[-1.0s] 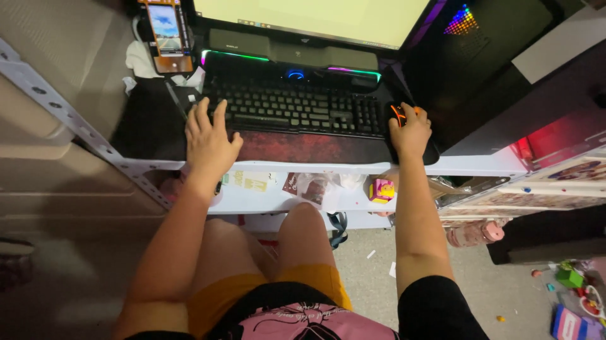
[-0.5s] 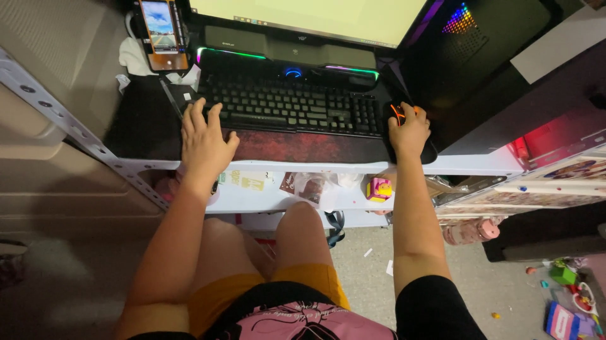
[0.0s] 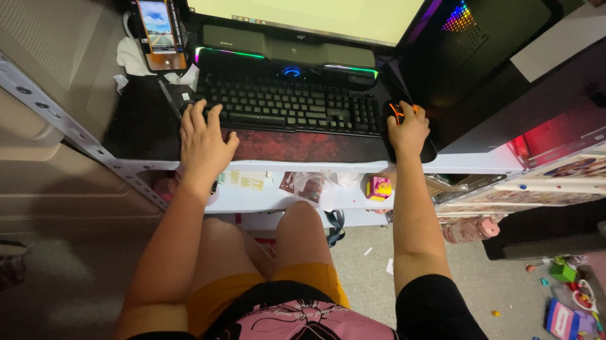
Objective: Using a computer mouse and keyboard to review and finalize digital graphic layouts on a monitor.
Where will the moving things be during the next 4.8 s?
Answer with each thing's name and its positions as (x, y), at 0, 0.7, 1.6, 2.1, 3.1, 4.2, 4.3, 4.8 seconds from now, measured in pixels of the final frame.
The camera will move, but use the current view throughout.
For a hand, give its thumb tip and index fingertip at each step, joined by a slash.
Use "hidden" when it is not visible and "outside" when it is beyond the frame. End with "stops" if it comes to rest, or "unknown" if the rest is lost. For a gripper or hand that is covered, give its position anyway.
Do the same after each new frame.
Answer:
left hand: (232, 136)/(218, 109) (282, 137)/(278, 108) (337, 135)/(339, 107) (274, 127)/(248, 79) (257, 118)/(217, 79) (257, 114)/(218, 79) stops

